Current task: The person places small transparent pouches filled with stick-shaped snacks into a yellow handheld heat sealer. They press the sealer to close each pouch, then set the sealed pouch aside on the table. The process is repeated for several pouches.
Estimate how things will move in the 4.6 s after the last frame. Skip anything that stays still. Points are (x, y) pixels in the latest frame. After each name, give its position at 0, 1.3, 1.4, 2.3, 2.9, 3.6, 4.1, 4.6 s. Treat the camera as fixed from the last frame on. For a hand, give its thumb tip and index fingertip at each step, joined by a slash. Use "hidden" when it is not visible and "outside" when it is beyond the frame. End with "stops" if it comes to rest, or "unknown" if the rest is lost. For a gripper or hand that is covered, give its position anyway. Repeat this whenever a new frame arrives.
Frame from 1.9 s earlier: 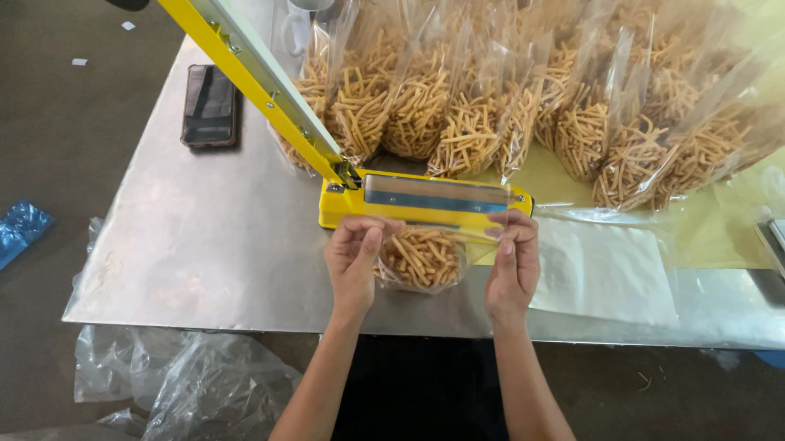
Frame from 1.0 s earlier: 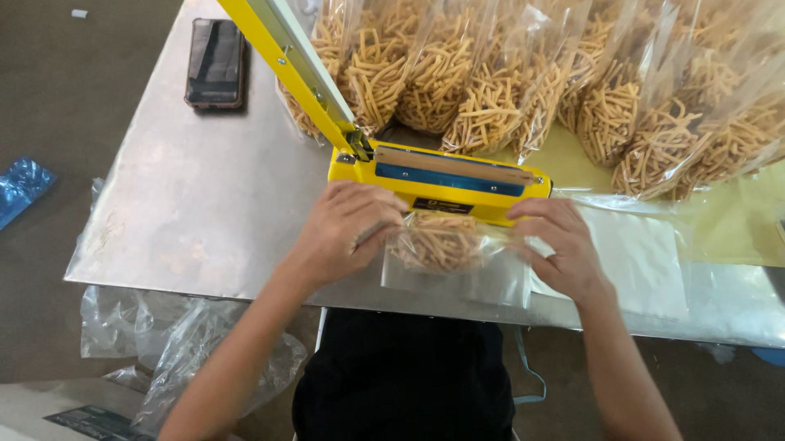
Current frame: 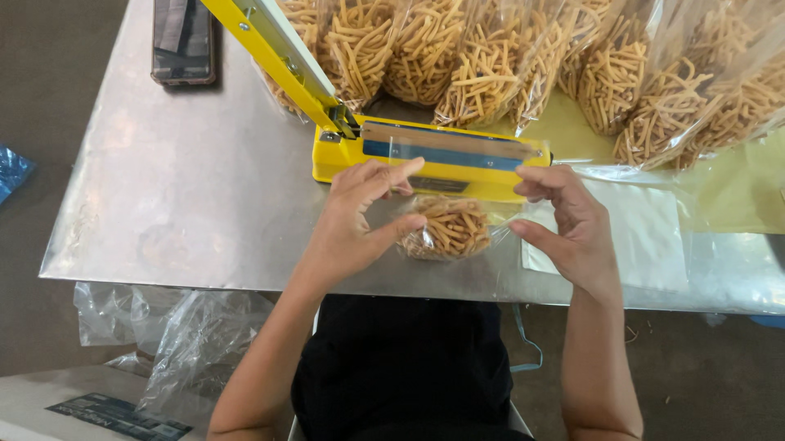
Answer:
yellow heat sealer: (402, 147) (402, 147) (402, 147) (431, 121) (448, 138) stops
clear pouch of snack sticks: (446, 224) (432, 207) (435, 205) stops
left hand: (419, 225)/(415, 169) (382, 193)/(431, 189) stops
right hand: (511, 227)/(525, 178) (447, 143)/(456, 133) (439, 135)/(446, 120) outside (538, 116)/(512, 122) (536, 122)/(520, 128) stops

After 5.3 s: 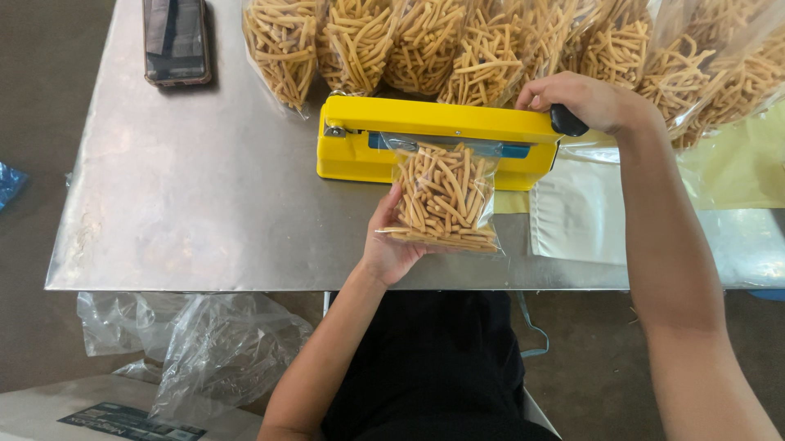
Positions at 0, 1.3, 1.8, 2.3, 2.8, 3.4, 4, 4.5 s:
clear pouch of snack sticks: (444, 192) (444, 191) (442, 191) (443, 194) (442, 194) (452, 210) (249, 247) (184, 223)
clear pouch of snack sticks: (546, 51) (546, 51) (546, 51) (546, 51) (546, 51) (546, 51) (546, 51) outside
left hand: (394, 185)/(439, 179) (392, 185)/(436, 178) (393, 185)/(438, 179) (392, 184)/(438, 178) (397, 187)/(427, 186) (447, 223)/(433, 176) (242, 238)/(195, 202) (340, 222)/(302, 167)
right hand: (537, 104)/(521, 117) (537, 102)/(528, 115) (539, 99)/(528, 112) (541, 97)/(531, 109) (534, 94)/(529, 111) outside outside outside

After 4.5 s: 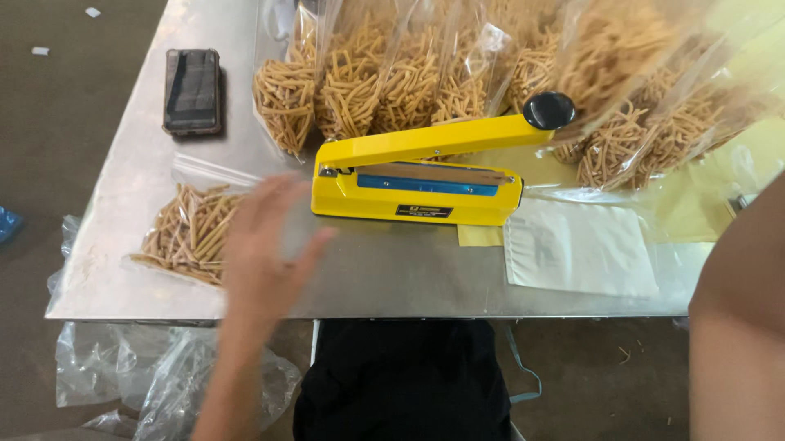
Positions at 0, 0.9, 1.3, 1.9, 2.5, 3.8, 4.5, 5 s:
clear pouch of snack sticks: (613, 64) (434, 237) (431, 239) (418, 242) (419, 252) (412, 252) (406, 257) (421, 273)
left hand: (331, 235)/(300, 185) (410, 235)/(403, 204) (394, 215)/(408, 210) (379, 224)/(381, 216) (365, 234)/(365, 230) (382, 251)/(388, 199) (376, 232)/(387, 219) (367, 243)/(419, 237)
right hand: (682, 16)/(685, 29) (485, 266)/(463, 222) (497, 232)/(501, 231) (488, 250)/(494, 245) (484, 248)/(494, 246) (468, 254)/(471, 219) (438, 244)/(444, 227) (447, 198)/(452, 195)

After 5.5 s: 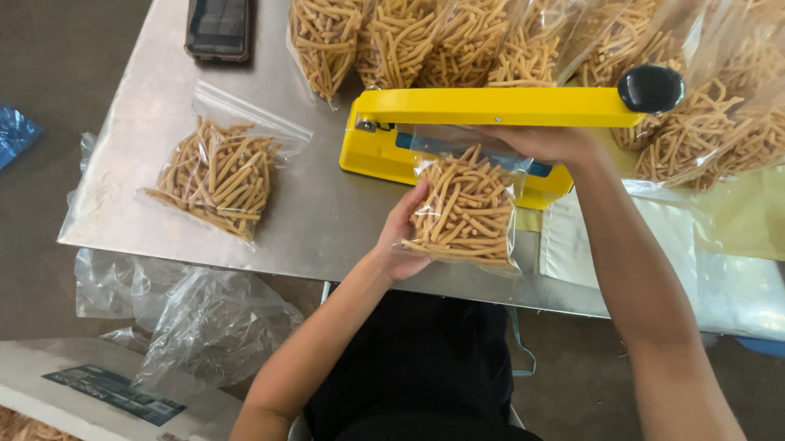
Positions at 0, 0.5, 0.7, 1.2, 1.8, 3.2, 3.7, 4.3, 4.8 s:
right hand: (473, 130)/(472, 114) outside/(580, 31) (568, 106)/(550, 100) (560, 114)/(542, 129) (561, 112)/(546, 132) (562, 113)/(550, 132) (562, 112)/(550, 133) (564, 113)/(551, 135) (585, 86)/(554, 103)

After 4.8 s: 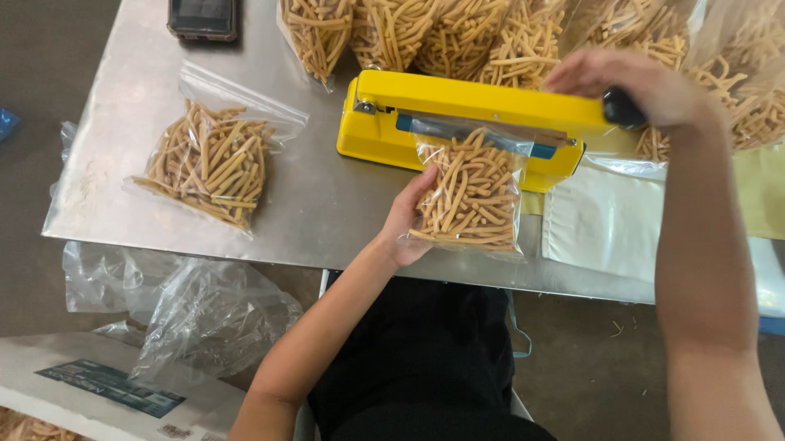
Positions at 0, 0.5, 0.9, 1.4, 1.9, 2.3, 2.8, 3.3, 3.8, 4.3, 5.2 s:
clear pouch of snack sticks: (210, 158) (210, 158) (210, 158) (210, 158) (210, 186) (139, 351) hidden hidden hidden hidden hidden
clear pouch of snack sticks: (470, 190) (469, 182) (468, 189) (400, 225) (249, 158) (130, 329) hidden hidden hidden hidden hidden
clear pouch of snack sticks: (318, 32) (318, 32) (318, 32) (318, 32) (318, 32) (318, 32) (318, 32) (300, 24) (427, 195) (493, 222) (483, 230)
left hand: (430, 167)/(469, 171) (430, 170)/(468, 178) (453, 198)/(444, 164) (383, 260)/(385, 177) (242, 168)/(182, 102) (111, 359)/(85, 309) outside (7, 350)/outside (414, 271)/(403, 158) (465, 209)/(465, 156) (444, 205)/(445, 192)
right hand: (589, 63)/(555, 82) (528, 129)/(520, 114) (526, 133)/(524, 107) (598, 153)/(572, 141) (367, 232)/(347, 200) (148, 353)/(166, 287) (175, 134)/(141, 73) outside (509, 247)/(515, 164) (581, 244)/(544, 200) (587, 212)/(604, 212)

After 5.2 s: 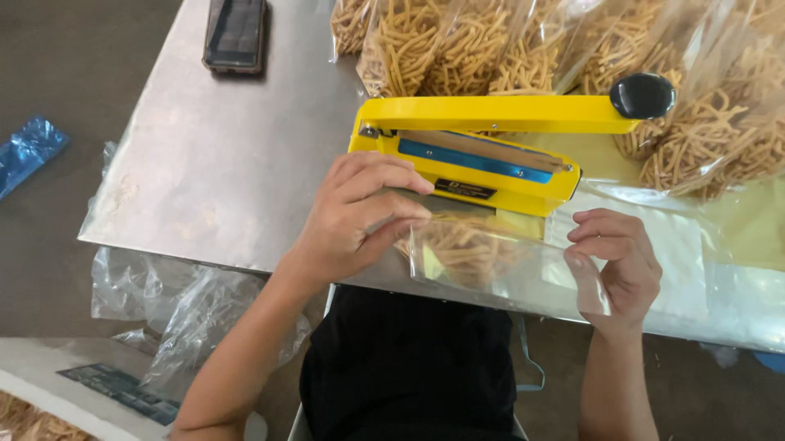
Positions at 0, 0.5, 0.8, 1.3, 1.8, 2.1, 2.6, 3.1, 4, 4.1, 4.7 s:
clear pouch of snack sticks: (464, 249) (460, 240) (460, 262) (471, 231) (473, 230) (472, 234) (462, 236) (466, 251) (463, 204) stops
left hand: (421, 223)/(419, 211) (415, 227)/(410, 217) (458, 272)/(468, 239) (427, 197)/(417, 164) (446, 229)/(452, 177) (445, 217)/(441, 205) (436, 214)/(429, 208) (426, 232)/(457, 217) (429, 173)/(463, 181) stops
right hand: (563, 235)/(577, 236) (536, 248)/(543, 246) (478, 274)/(478, 243) (559, 223)/(593, 194) (535, 236)/(542, 197) (542, 226)/(547, 215) (494, 224)/(507, 216) (493, 174)/(499, 172) (558, 70)/(525, 75) outside/(592, 21) (573, 129)/(553, 132)

